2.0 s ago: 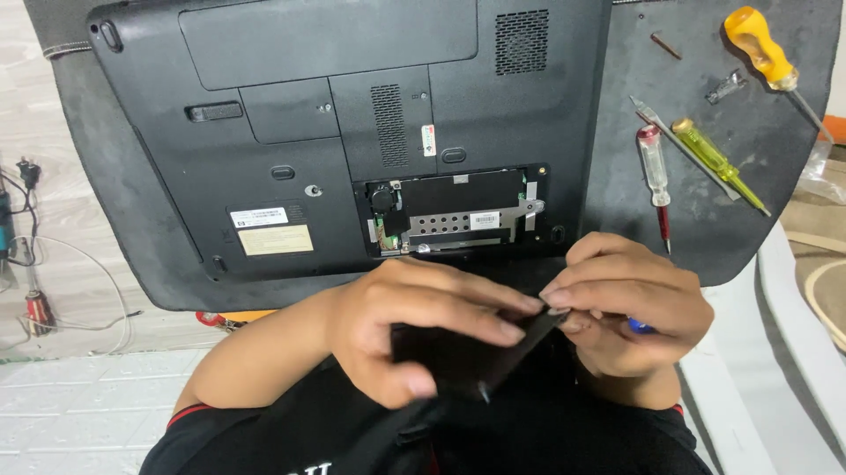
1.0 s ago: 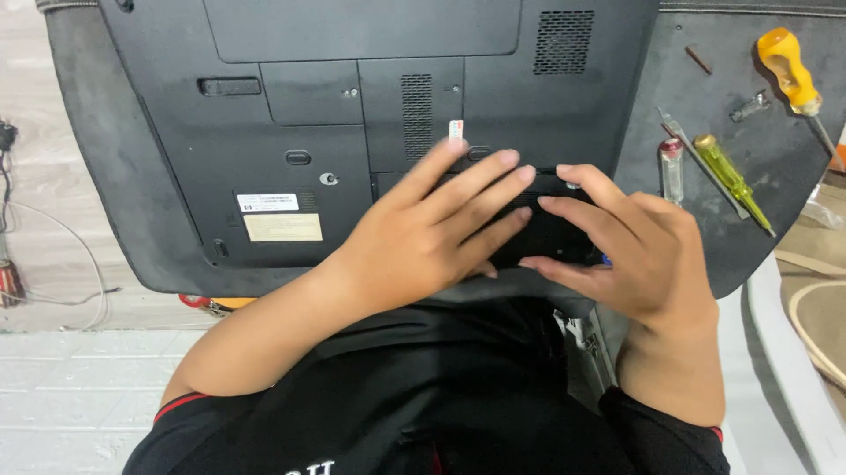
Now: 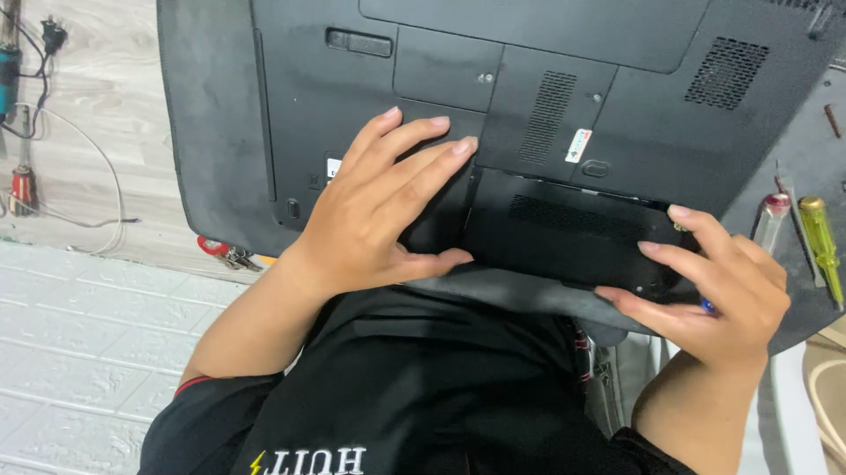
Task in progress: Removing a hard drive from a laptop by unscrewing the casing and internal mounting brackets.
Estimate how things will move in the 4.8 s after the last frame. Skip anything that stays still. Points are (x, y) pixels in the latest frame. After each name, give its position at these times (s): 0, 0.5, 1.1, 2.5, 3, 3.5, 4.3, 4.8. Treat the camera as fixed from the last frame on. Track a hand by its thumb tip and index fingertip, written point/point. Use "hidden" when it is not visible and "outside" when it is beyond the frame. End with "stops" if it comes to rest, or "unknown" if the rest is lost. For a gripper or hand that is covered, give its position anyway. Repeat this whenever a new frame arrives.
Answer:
black precision screwdriver with blue cap: (707, 306) (694, 309) (679, 313) (712, 331) (707, 332) (700, 339) (656, 338) (647, 314)
left hand: (481, 249)/(464, 156) (475, 236)/(483, 172) (567, 272)/(639, 263) (610, 261)/(660, 261) (600, 256)/(662, 261) (592, 250)/(659, 262) (581, 241)/(654, 261) (594, 258)/(644, 263)
right hand: (597, 283)/(651, 250) (593, 278)/(628, 246) (601, 284)/(642, 237) (729, 347)/(747, 343) (714, 349)/(731, 349) (688, 358)/(729, 357) (625, 352)/(691, 369) (627, 325)/(664, 326)

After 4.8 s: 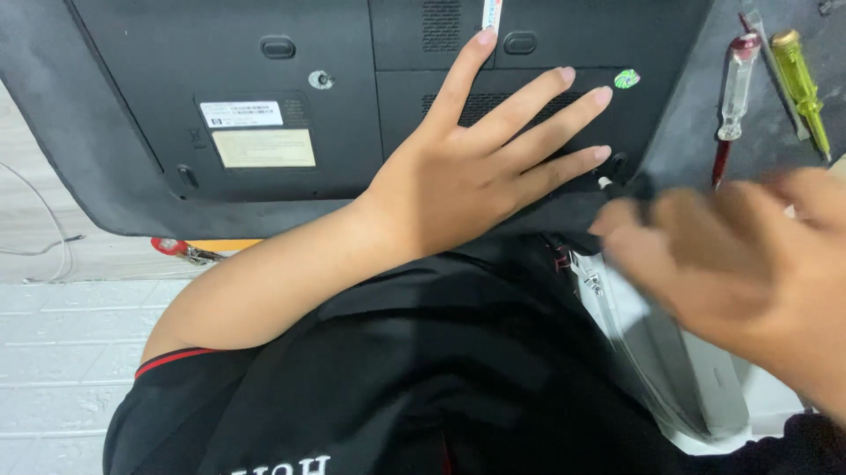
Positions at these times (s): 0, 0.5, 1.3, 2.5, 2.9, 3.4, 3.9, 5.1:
black precision screwdriver with blue cap: (628, 205) (633, 208) (638, 181) (659, 175) (640, 174) (659, 173) (681, 181) (698, 203)
left hand: (557, 151)/(615, 142) (570, 153)/(601, 143) (562, 158)/(605, 139) (542, 157)/(605, 144) (568, 148)/(628, 133) (561, 133)/(631, 101) (595, 154)/(614, 151) (633, 129)/(640, 110)
right hand: (607, 222)/(649, 213) (685, 214)/(675, 274) (630, 200)/(677, 197) (661, 179)/(710, 199) (656, 182)/(656, 182) (702, 154)/(702, 189) (612, 199)/(710, 185) (663, 177)/(746, 235)

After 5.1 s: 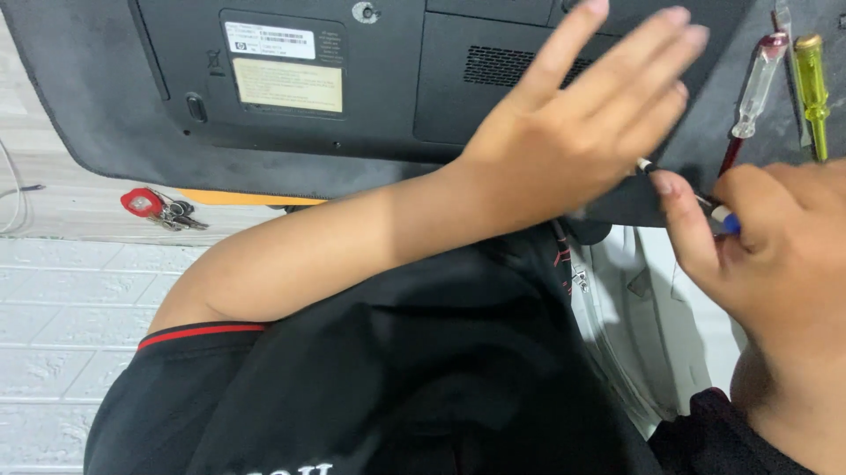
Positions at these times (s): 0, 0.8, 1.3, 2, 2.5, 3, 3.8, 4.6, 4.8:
black precision screwdriver with blue cap: (694, 198) (824, 109) (814, 73) (768, 79) (730, 97) (747, 199) (783, 215) outside outside
left hand: (654, 115)/(659, 99) (588, 168)/(677, 40) (593, 176)/(661, 40) (583, 156)/(656, 43) (577, 153)/(680, 43) (587, 160)/(696, 36) (659, 89)/outside outside outside
right hand: (664, 172)/(734, 230) (805, 115)/(770, 104) (770, 68)/(815, 77) (719, 107)/(766, 78) (748, 105)/(744, 123) (750, 197)/(724, 201) (761, 240)/(762, 210) outside outside

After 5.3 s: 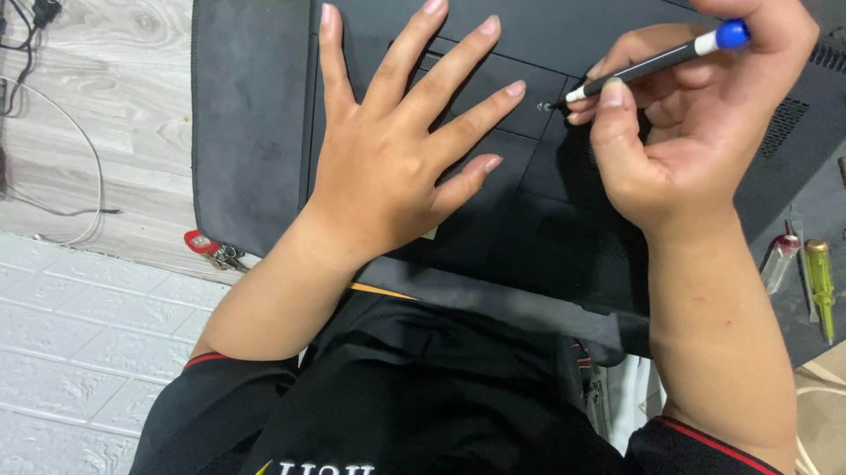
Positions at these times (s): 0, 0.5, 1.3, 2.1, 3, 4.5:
black precision screwdriver with blue cap: (650, 65) (607, 98) outside (814, 214) stops
flat metal pry tool: (804, 264) (804, 264) (804, 264) (804, 264) (804, 264) (770, 309)
left hand: (501, 147)/(522, 88) (477, 126)/(526, 75) (506, 83)/(557, 45) (486, 83)/outside (511, 106)/(550, 11) (497, 3)/outside
right hand: (613, 86)/(697, 22) (606, 84)/(621, 97) outside outside outside (816, 334)/(811, 339)

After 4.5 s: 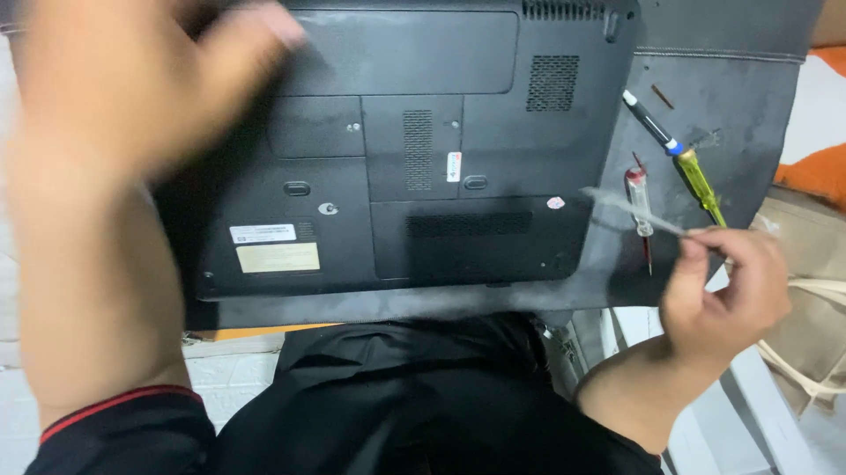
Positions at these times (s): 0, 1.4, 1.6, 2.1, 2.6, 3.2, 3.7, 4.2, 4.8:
flat metal pry tool: (654, 222) (401, 66) (386, 80) (419, 98) (410, 93) (437, 107) (554, 114) (572, 139) (563, 115)
left hand: (285, 24)/(207, 8) (321, 125)/(314, 94) (352, 155)/(334, 79) (358, 154)/(347, 81) stops
right hand: (695, 232)/(696, 238) (416, 61)/(425, 0) (412, 77)/(410, 26) (390, 91)/(393, 105) (399, 95)/(410, 84) (426, 99)/(430, 116) (482, 122)/(486, 111) (457, 109)/(458, 65) (489, 114)/(482, 65)

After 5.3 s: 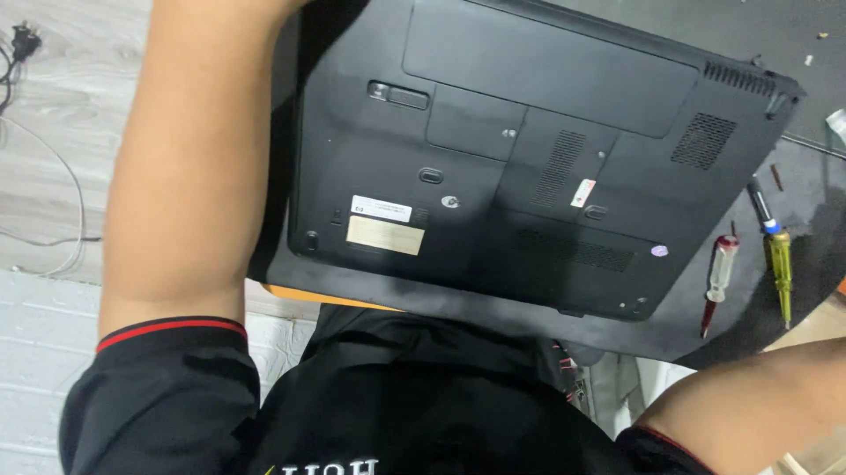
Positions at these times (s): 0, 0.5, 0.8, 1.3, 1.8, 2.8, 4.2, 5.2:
yellow-handled screwdriver: hidden (594, 80) (628, 188) (662, 147) (460, 232) (633, 353) (662, 379) (691, 73)
flat metal pry tool: (760, 189) (817, 206) stops

